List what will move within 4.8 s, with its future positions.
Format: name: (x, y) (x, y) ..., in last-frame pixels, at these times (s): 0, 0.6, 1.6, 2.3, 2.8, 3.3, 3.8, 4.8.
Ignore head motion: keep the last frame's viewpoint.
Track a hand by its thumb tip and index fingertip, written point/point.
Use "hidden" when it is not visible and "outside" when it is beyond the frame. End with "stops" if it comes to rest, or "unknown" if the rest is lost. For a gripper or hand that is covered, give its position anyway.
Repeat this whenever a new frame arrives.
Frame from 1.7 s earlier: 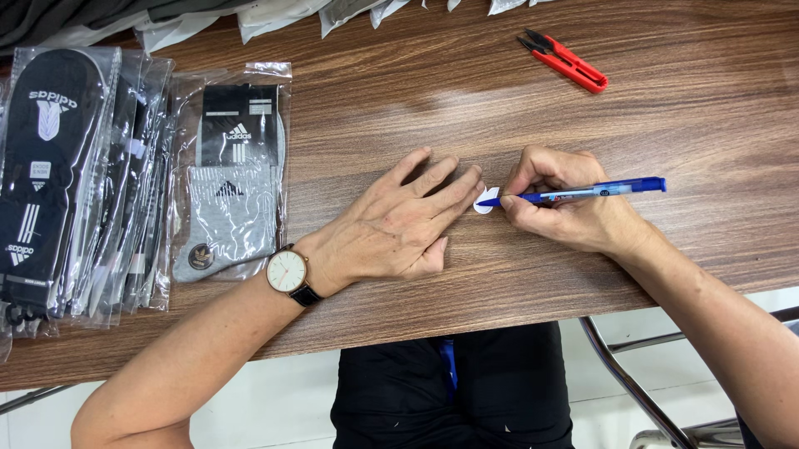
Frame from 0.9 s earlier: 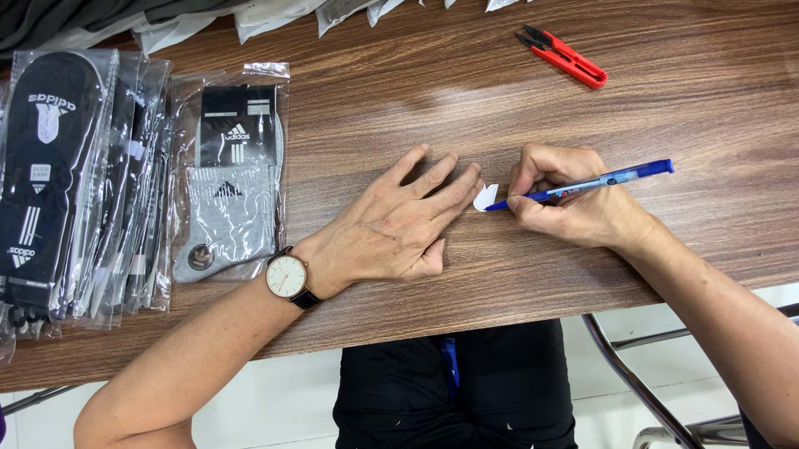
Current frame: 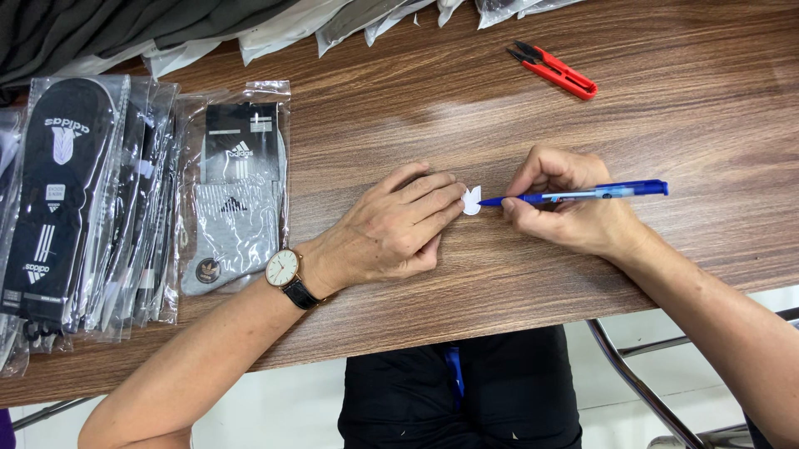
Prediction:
left hand: (434, 233)/(459, 202) (438, 244)/(464, 212) (435, 241)/(462, 213) (437, 242)/(458, 212) (442, 248)/(466, 219) stops

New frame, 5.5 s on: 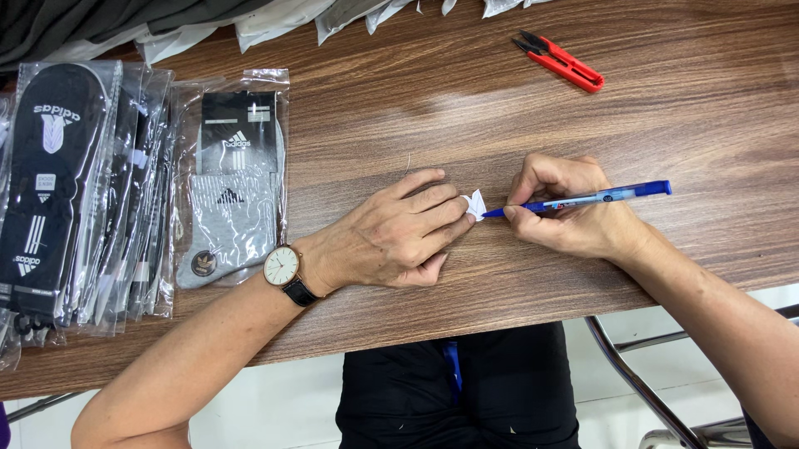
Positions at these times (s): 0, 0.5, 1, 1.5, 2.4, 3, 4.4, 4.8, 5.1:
blue ballpoint pen: (576, 201) (573, 195) (575, 192) (575, 201) (579, 176) (567, 190) stops
right hand: (507, 213)/(523, 209) (508, 207)/(521, 205) (510, 202)/(523, 200) (502, 215)/(515, 209) (519, 196)/(532, 189) (502, 213)/(513, 204) (504, 208)/(515, 204) stops

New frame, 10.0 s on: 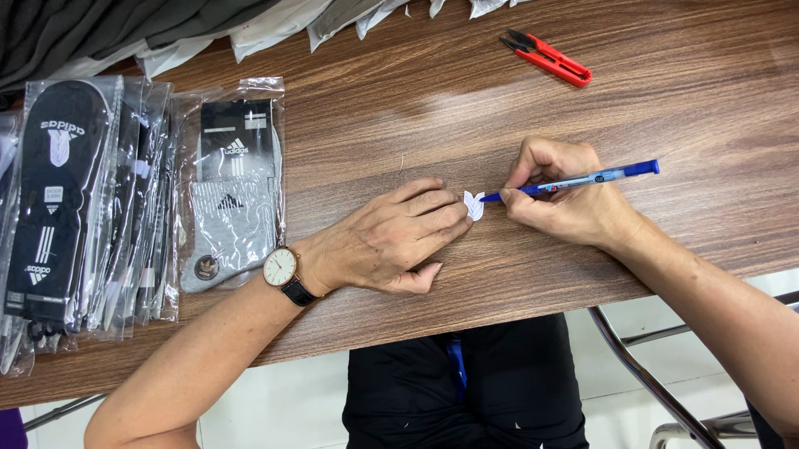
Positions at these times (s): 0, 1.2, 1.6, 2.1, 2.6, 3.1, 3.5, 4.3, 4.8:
blue ballpoint pen: (569, 182) (593, 173) (576, 196) (561, 204) (564, 199) (560, 198) (559, 197) (515, 186) (502, 263)
small white paper cutout: (473, 206) (476, 206) (474, 204) (472, 203) (471, 204) (470, 204) (471, 205) (474, 222) (443, 256)
left hand: (435, 266)/(468, 220) (435, 264)/(467, 218) (433, 269)/(467, 217) (432, 272)/(466, 216) (431, 272)/(465, 218) (432, 272)/(466, 218) (432, 273)/(466, 219) (416, 431)/(430, 367) outside
right hand: (504, 197)/(517, 194) (523, 189)/(533, 180) (509, 210)/(521, 206) (501, 214)/(515, 209) (503, 205)/(519, 201) (501, 203)/(517, 198) (501, 203)/(516, 197) (534, 208)/(518, 177) (456, 326)/(442, 264)

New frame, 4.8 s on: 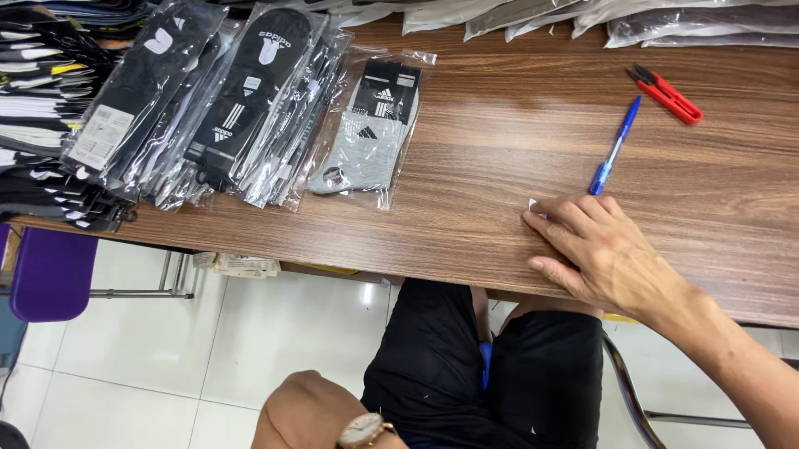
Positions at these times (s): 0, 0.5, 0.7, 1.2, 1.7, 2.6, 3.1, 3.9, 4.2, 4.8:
small white paper cutout: (534, 206) (544, 207) (552, 206) (571, 219) (571, 219) (571, 219) (553, 228) (515, 243) (500, 249) (482, 231)
gray Adidas socks in clear bag: (372, 128) (372, 128) (378, 146) (424, 203) (491, 209) (491, 168) (355, 63) (442, 153) (442, 149) (453, 156)
left hand: (467, 407)/(488, 389) (421, 266)/(402, 204) (420, 264)/(382, 189) (327, 284)/(311, 255) (356, 246)/(322, 191) (358, 223)/(334, 180) (284, 53)/(294, 46) (461, 240)/(463, 226) (472, 227)/(471, 214) (505, 227)/(509, 210)
right hand: (532, 266)/(531, 214) (533, 249)/(544, 194) (536, 255)/(541, 206) (539, 273)/(592, 164) (598, 207)/(589, 195) (602, 140)/(597, 126) (542, 304)/(554, 219) (541, 293)/(521, 269) (530, 255)/(511, 237) (511, 223)/(512, 216)

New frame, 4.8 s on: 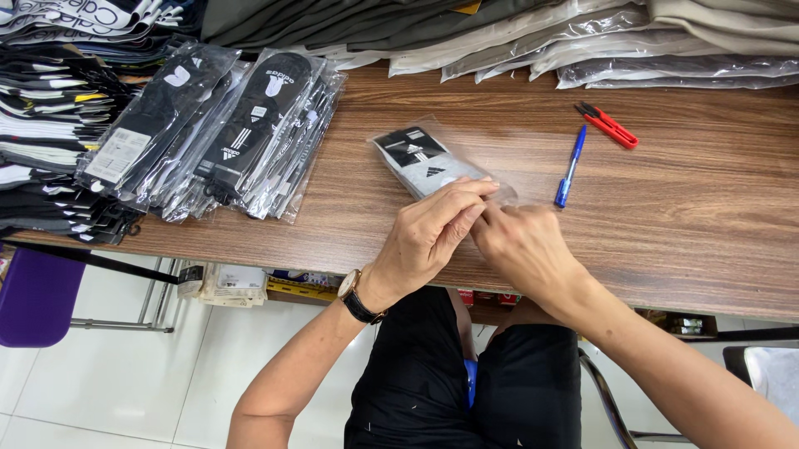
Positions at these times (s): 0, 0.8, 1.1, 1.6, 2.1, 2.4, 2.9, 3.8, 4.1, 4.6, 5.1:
small white paper cutout: (462, 210) (443, 187) (443, 187) (443, 187) (441, 197) (439, 203) hidden hidden hidden hidden hidden
gray Adidas socks in clear bag: (434, 171) (425, 177) (427, 176) (434, 176) (438, 179) (419, 190) (425, 92) (399, 169) (397, 167) (387, 169) (380, 155)
left hand: (481, 212)/(483, 200) (440, 305)/(437, 234) (436, 307)/(433, 236) (439, 304)/(426, 241) (448, 237)/(448, 200) (435, 198)/(452, 172) (407, 126)/(412, 125) (409, 259)/(398, 208) (417, 263)/(391, 207) (403, 237)/(382, 201) (395, 225)/(377, 199)
right hand: (485, 224)/(486, 218) (472, 255)/(482, 139) (479, 179)/(488, 59) (449, 158)/(477, 48) (473, 161)/(475, 122) (526, 233)/(548, 218) (534, 193)/(528, 166) (483, 89)/(498, 99) (503, 97)/(534, 60) (513, 86)/(528, 85) (503, 92)/(538, 70)

